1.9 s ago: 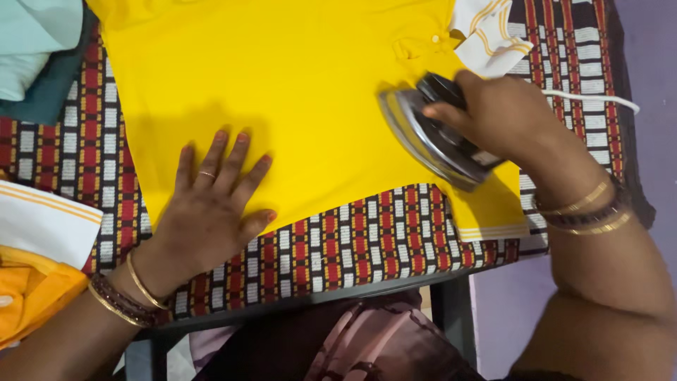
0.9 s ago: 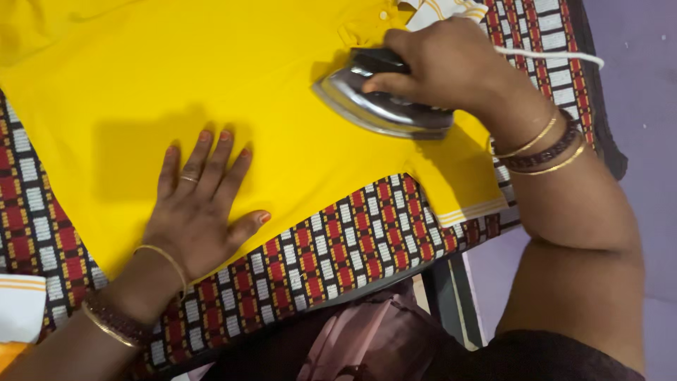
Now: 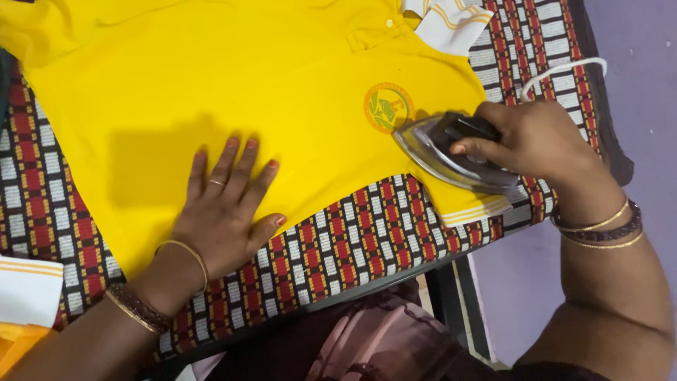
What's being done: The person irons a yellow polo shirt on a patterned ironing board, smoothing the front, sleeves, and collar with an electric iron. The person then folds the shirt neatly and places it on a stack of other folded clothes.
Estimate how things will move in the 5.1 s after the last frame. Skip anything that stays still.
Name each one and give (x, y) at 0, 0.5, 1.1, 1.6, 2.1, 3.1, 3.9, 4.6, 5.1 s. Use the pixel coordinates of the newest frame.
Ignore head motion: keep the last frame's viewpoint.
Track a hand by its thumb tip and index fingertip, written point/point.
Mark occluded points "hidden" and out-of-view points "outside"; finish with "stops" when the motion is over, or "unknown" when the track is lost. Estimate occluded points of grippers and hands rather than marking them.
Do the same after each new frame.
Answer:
black and chrome electric iron: (457, 151) (399, 99) (434, 161) (469, 164) (497, 107) (353, 85) (277, 115) (228, 83) (244, 166)
left hand: (279, 218)/(271, 160) (280, 220)/(272, 161) (275, 219)/(266, 158) (276, 215)/(266, 155) (278, 214)/(271, 154) (271, 217)/(265, 159) (256, 261)/(266, 204) (196, 260)/(181, 223) (171, 281)/(159, 267)
right hand: (458, 155)/(491, 138) (384, 89)/(424, 65) (429, 153)/(469, 149) (473, 146)/(510, 146) (505, 66)/(540, 52) (328, 64)/(370, 41) (247, 105)/(293, 75) (197, 73)/(226, 35) (230, 170)/(258, 126)

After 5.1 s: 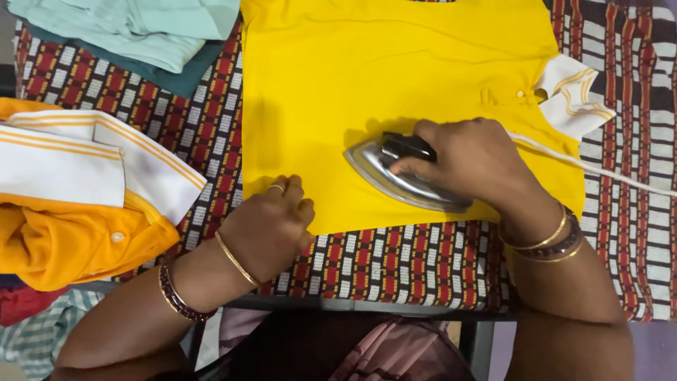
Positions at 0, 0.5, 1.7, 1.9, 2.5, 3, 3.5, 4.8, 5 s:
black and chrome electric iron: (404, 173) (346, 83) (293, 76) (296, 76) (292, 206) (349, 178) (368, 71) (446, 84) (453, 93)
left hand: (303, 241)/(296, 225) (312, 253)/(322, 204) (293, 257)/(293, 253) (291, 254)/(290, 250) (242, 108)/(247, 93) (285, 186)/(276, 179) (310, 217)/(303, 194) (356, 218)/(363, 159) (359, 218)/(368, 160)
right hand: (396, 172)/(428, 145) (323, 55)/(364, 36) (261, 50)/(293, 23) (257, 48)/(292, 24) (284, 229)/(304, 193) (339, 170)/(378, 150) (348, 32)/(384, 20) (435, 45)/(465, 48) unknown

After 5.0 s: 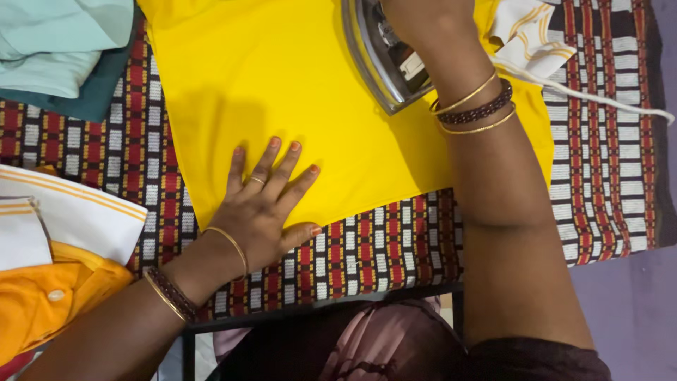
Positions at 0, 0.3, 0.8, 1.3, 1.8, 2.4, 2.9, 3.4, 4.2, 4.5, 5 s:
black and chrome electric iron: (395, 74) (403, 82) (522, 144) (583, 195) (634, 104) (625, 132) stops
yellow polo shirt with white collar: (338, 90) (338, 90) (338, 90) (338, 90) (338, 90) (338, 90) (370, 103) (381, 158) (360, 171) (354, 172) (345, 173)
left hand: (318, 231)/(316, 167) (322, 229)/(319, 168) (325, 230)/(327, 169) (363, 250)/(368, 185) (378, 246)/(389, 189) (347, 218)/(372, 188) (280, 210)/(284, 194) (243, 269)/(256, 270) (168, 72)/(180, 53) (156, 85)/(150, 65) (138, 70)/(135, 61)

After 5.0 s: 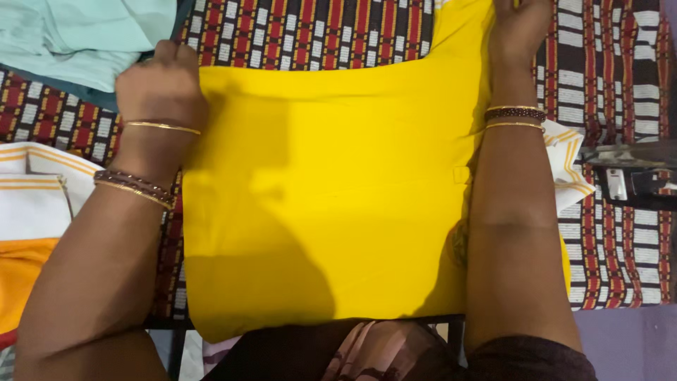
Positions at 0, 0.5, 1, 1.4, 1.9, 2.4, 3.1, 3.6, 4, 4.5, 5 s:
yellow polo shirt with white collar: (354, 190) (344, 197) (340, 201) (326, 206) (329, 206) (331, 203) (331, 203) (332, 205) (331, 201) (333, 202) (337, 200)
left hand: (184, 81)/(182, 73) (208, 99)/(199, 68) (286, 159)/(255, 100) (137, 101)/(136, 105) (154, 84)/(140, 89) (175, 87)/(164, 84) (167, 74)/(162, 62) (152, 81)/(156, 67) (162, 66)/(168, 62) (175, 73)/(167, 67) (166, 82)/(163, 60)
right hand: outside (432, 4)/(436, 7) (382, 64)/(390, 59) (380, 84)/(381, 68) (376, 77)/(382, 67) (374, 74)/(381, 64) (375, 75)/(383, 66) (377, 76)/(384, 66) (374, 75)/(382, 66) (375, 75)/(383, 66) (393, 78)/(399, 66)

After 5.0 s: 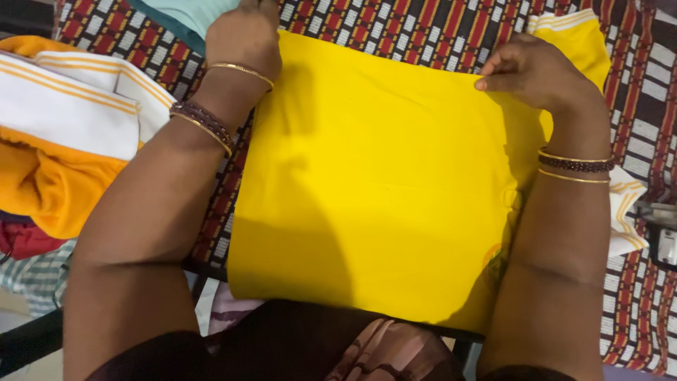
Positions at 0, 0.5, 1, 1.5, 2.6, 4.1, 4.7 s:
black and chrome electric iron: (658, 231) (658, 231) (658, 231) (658, 231) outside (291, 74) (276, 193)
yellow polo shirt with white collar: (400, 188) (403, 193) (411, 184) (405, 176) stops
left hand: (266, 35)/(270, 14) (263, 30)/(258, 34) (284, 65)/(282, 45) (381, 220)/(407, 174) (329, 246)/(347, 195) (269, 221)/(265, 200) (247, 228)/(222, 201)
right hand: (480, 85)/(489, 74) (486, 78)/(492, 69) (504, 82)/(510, 66) (657, 269)/(654, 280) outside (282, 40)/(305, 42) (283, 214)/(305, 187)

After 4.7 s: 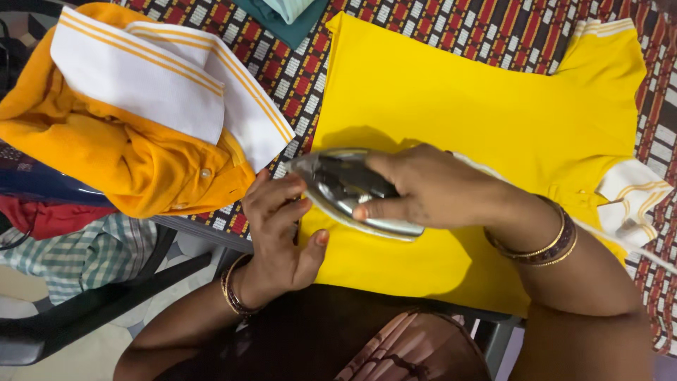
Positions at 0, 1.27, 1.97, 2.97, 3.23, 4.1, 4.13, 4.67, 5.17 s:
black and chrome electric iron: (354, 194) (440, 67) (501, 202) (561, 95) (542, 169) (557, 107) (558, 113) (573, 219) (561, 217)
yellow polo shirt with white collar: (471, 180) (471, 180) (471, 180) (471, 180) (471, 180) (471, 180) (471, 180) (471, 180) (419, 176)
left hand: (324, 229)/(306, 202) (360, 224)/(340, 169) (391, 190)/(390, 137) (427, 120)/(404, 52) (425, 116)/(404, 49) (409, 103)/(398, 46) (409, 103)/(397, 46) (430, 90)/(412, 64) (592, 49)/(577, 42)
right hand: (361, 216)/(374, 186) (435, 16)/(450, 5) (497, 190)/(531, 175) (551, 61)/(588, 49) (532, 163)/(552, 148) (541, 74)/(579, 56) (541, 80)/(579, 65) (555, 204)/(591, 210) (546, 213)/(577, 213)

